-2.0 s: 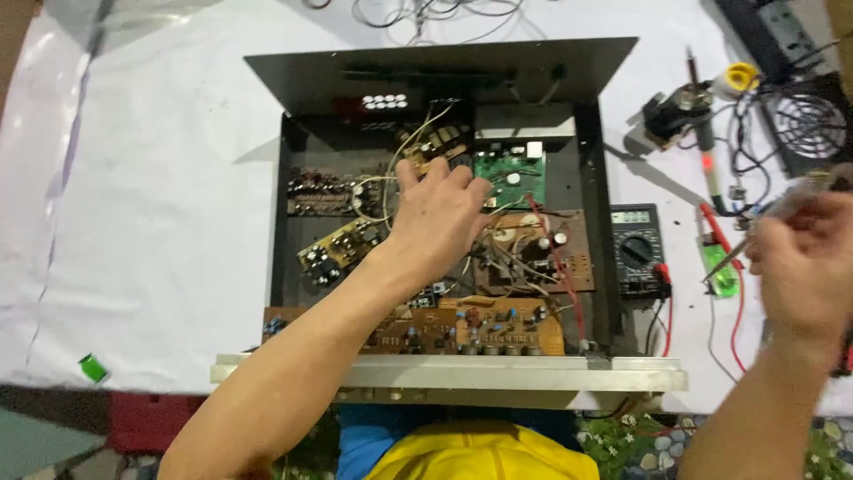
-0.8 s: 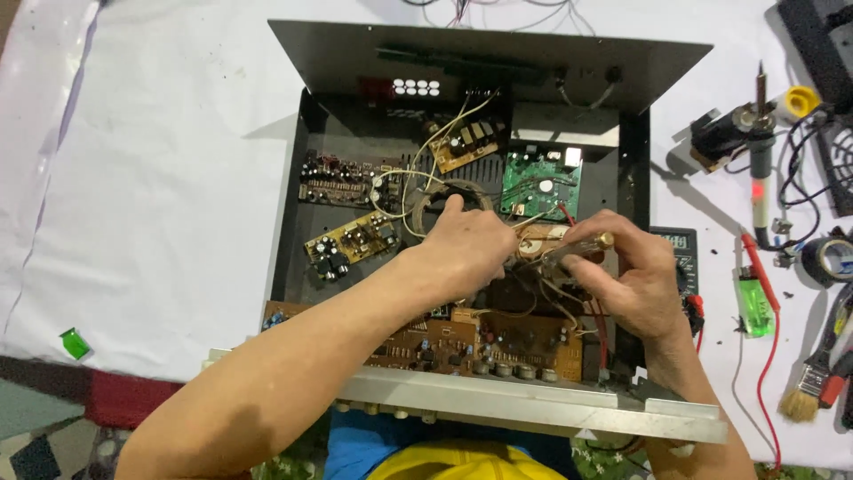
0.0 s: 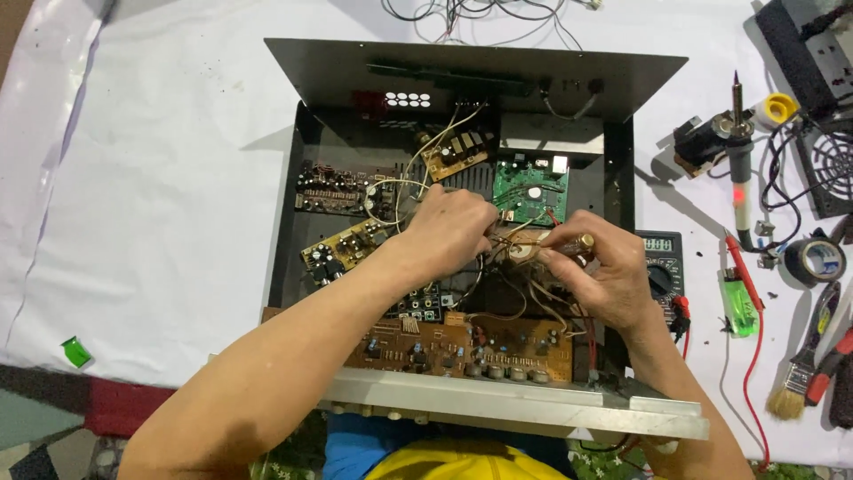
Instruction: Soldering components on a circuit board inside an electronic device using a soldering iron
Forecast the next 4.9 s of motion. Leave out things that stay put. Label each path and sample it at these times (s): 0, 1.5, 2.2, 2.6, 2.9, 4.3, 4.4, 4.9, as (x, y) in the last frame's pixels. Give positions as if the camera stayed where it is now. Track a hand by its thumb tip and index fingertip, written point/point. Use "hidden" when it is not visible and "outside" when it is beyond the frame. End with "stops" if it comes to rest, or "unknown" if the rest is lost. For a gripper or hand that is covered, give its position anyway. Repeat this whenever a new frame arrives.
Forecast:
clear-handled tester screwdriver with brass cap: (544, 245) (632, 220) (622, 191) (618, 190) (617, 190) (619, 194) (619, 194) (602, 199)
left hand: (482, 249)/(479, 236) (458, 223)/(469, 235) (461, 228)/(471, 227) (466, 229)/(475, 227) (467, 231)/(478, 226) (468, 229)/(482, 217) stops
right hand: (540, 246)/(540, 244) (653, 213)/(643, 217) (641, 171)/(641, 177) (633, 170)/(631, 177) (632, 171)/(631, 178) (636, 170)/(635, 181) (637, 171)/(634, 180) (615, 180)/(616, 188)

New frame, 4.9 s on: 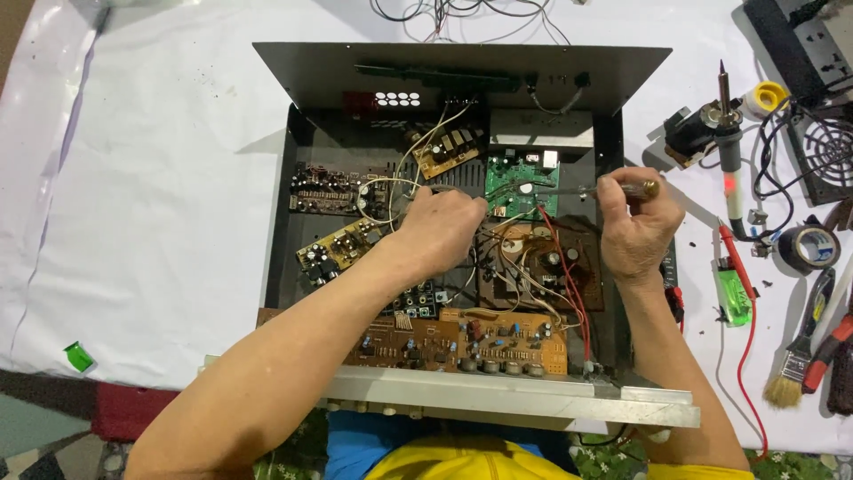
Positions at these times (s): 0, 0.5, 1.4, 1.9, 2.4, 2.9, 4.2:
clear-handled tester screwdriver with brass cap: (593, 192) (593, 193) (607, 195) (599, 197) (603, 197) (599, 198) (582, 232)
left hand: (463, 223)/(478, 214) (461, 227)/(474, 218) (512, 228)/(501, 218) (508, 227)/(504, 217) (508, 226)/(504, 216) (508, 228)/(506, 217) (502, 236)/(496, 225)
right hand: (605, 172)/(606, 180) (606, 174)/(607, 184) (624, 171)/(620, 183) (610, 175)/(609, 187) (616, 169)/(614, 182) (615, 172)/(615, 183) (589, 218)/(578, 233)

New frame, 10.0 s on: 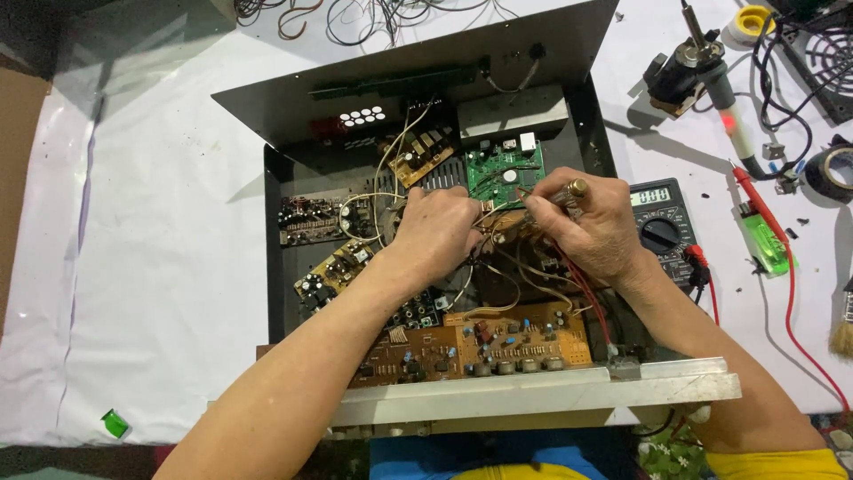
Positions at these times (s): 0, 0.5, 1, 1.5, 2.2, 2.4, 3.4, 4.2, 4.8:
left hand: (473, 240)/(470, 231) (473, 241)/(469, 231) (472, 240)/(468, 230) (472, 239)/(468, 231) (474, 243)/(470, 236) (473, 242)/(470, 234) (466, 244)/(459, 252) (426, 241)/(450, 253) (433, 254)/(451, 256)
right hand: (529, 192)/(532, 207) (530, 193)/(534, 205) (531, 193)/(532, 204) (536, 183)/(534, 200) (532, 193)/(531, 202) (535, 190)/(533, 197) (530, 205)/(531, 209) (536, 206)/(535, 211) (531, 212)/(531, 219)

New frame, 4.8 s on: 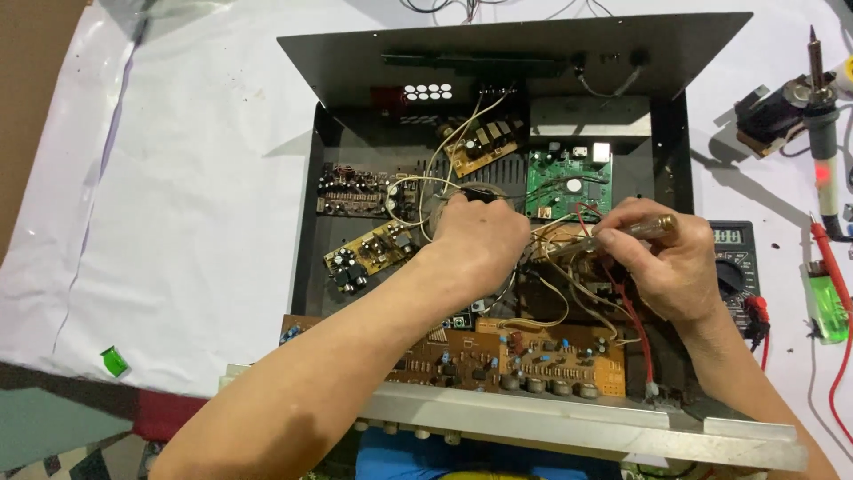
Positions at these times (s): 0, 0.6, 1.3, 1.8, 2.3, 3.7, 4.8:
clear-handled tester screwdriver with brass cap: (602, 240) (600, 239) (619, 237) (603, 243) (600, 243) (602, 240) (596, 256)
right hand: (601, 231)/(599, 239) (597, 234)/(592, 229) (625, 223)/(612, 230) (604, 234)/(595, 238) (600, 234)/(591, 238) (605, 227)/(596, 237) (595, 254)/(586, 249)

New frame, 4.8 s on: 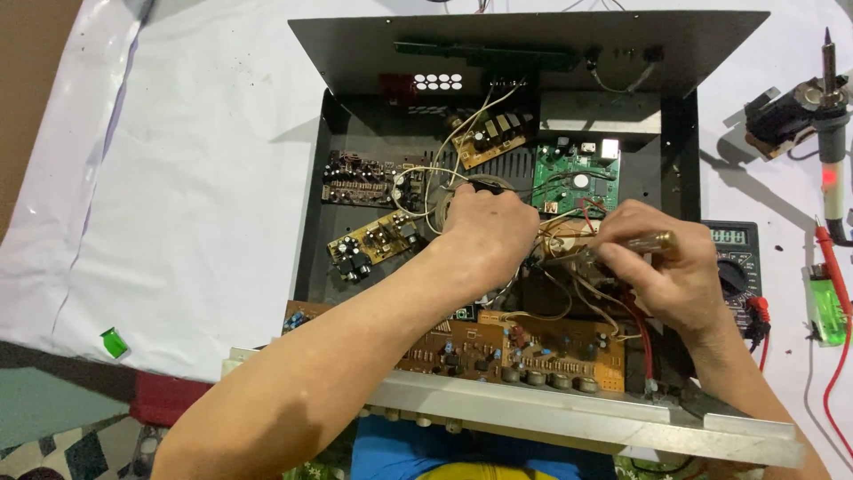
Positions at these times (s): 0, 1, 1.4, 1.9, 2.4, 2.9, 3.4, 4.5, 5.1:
right hand: (602, 248)/(593, 244) (593, 258)/(587, 258) (593, 259)/(588, 261) (594, 257)/(588, 260) (594, 257)/(587, 258) (596, 250)/(589, 248) (591, 255)/(580, 250) (602, 249)/(595, 244) (611, 229)/(604, 244)

